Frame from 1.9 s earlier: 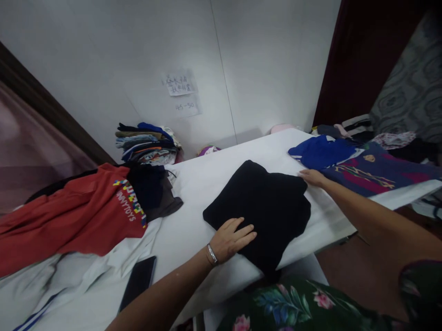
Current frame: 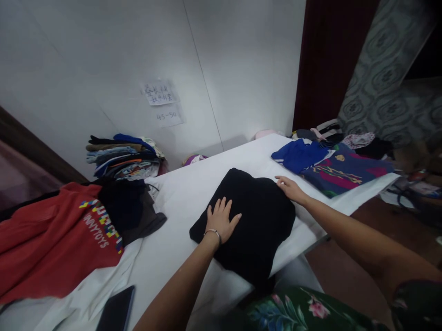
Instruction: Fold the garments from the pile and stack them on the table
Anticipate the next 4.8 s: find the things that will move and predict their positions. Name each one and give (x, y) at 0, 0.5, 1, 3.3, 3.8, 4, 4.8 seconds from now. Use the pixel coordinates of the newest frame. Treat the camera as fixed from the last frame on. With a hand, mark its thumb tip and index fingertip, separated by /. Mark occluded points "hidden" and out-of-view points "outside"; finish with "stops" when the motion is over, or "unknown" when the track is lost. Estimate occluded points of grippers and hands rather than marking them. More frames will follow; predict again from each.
black garment: (246, 221) (246, 221) (246, 220) (239, 219) (240, 222) (238, 219) (297, 150)
right hand: (278, 183)/(278, 187) (299, 184)/(298, 182) (270, 191)/(268, 193) (270, 210)/(269, 210) (282, 211)/(270, 218) (268, 211)/(265, 216) (320, 150)/(321, 151)

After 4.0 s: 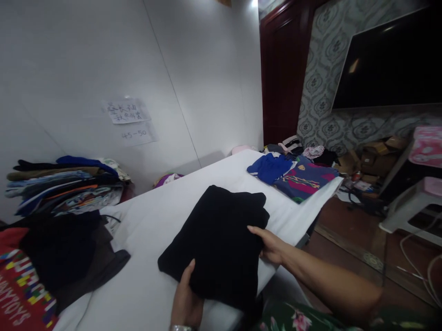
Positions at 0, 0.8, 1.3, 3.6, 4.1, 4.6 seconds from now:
black garment: (218, 242) (263, 167) (301, 170) (290, 175) stops
left hand: (197, 260)/(202, 254) (206, 262)/(212, 254) (208, 266)/(212, 256) (212, 263)/(216, 260) (218, 268)/(223, 264) (94, 288)/(94, 279)
right hand: (248, 228)/(246, 234) (284, 165)/(285, 165) (316, 175)/(319, 174) unknown

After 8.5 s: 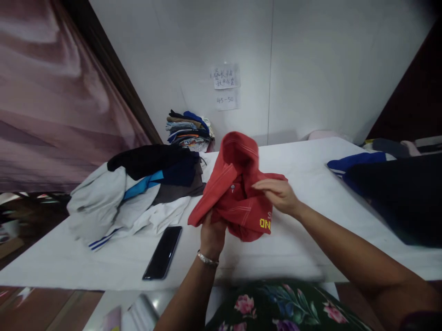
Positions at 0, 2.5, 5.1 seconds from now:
red button-up jacket: (238, 191) (270, 183) (264, 198)
left hand: (216, 204)/(223, 199) (228, 142)/(225, 140) (213, 182)/(211, 183)
right hand: (256, 192)/(245, 192) (313, 124)/(326, 114) (314, 193)/(318, 192)

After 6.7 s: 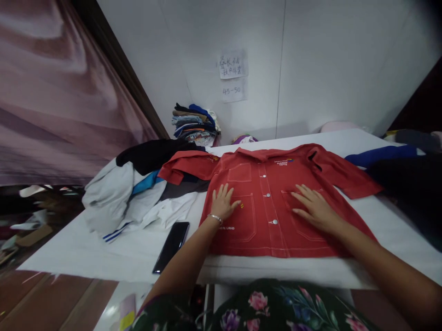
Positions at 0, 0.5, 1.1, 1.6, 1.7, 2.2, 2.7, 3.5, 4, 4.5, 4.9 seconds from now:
left hand: (236, 201)/(230, 190) (236, 192)/(230, 186) (245, 195)/(239, 186) unknown
right hand: (299, 208)/(295, 194) (293, 208)/(291, 198) (257, 161)/(257, 159) unknown

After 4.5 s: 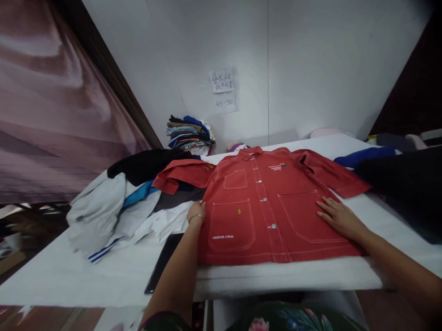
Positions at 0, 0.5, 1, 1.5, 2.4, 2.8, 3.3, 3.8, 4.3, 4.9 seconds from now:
red button-up jacket: (267, 204) (265, 204) (265, 205) (263, 206) (264, 204) (266, 202) (266, 202) (256, 202) (261, 199) (248, 204)
left hand: (203, 202)/(203, 206) (206, 195)/(204, 201) (219, 197)/(211, 191) (230, 202)/(222, 196) (230, 202)/(223, 196) (230, 203)/(223, 196) (256, 183)/(249, 173) (277, 156)/(279, 158) (253, 128)/(256, 128) (227, 124)/(224, 121)
right hand: (317, 213)/(315, 202) (331, 204)/(327, 196) (328, 189)/(322, 186) (344, 181)/(346, 172) (347, 186)/(353, 180) (366, 141)/(370, 139) (305, 125)/(303, 122) (304, 181)/(297, 172) (341, 218)/(330, 199) (292, 230)/(275, 219)

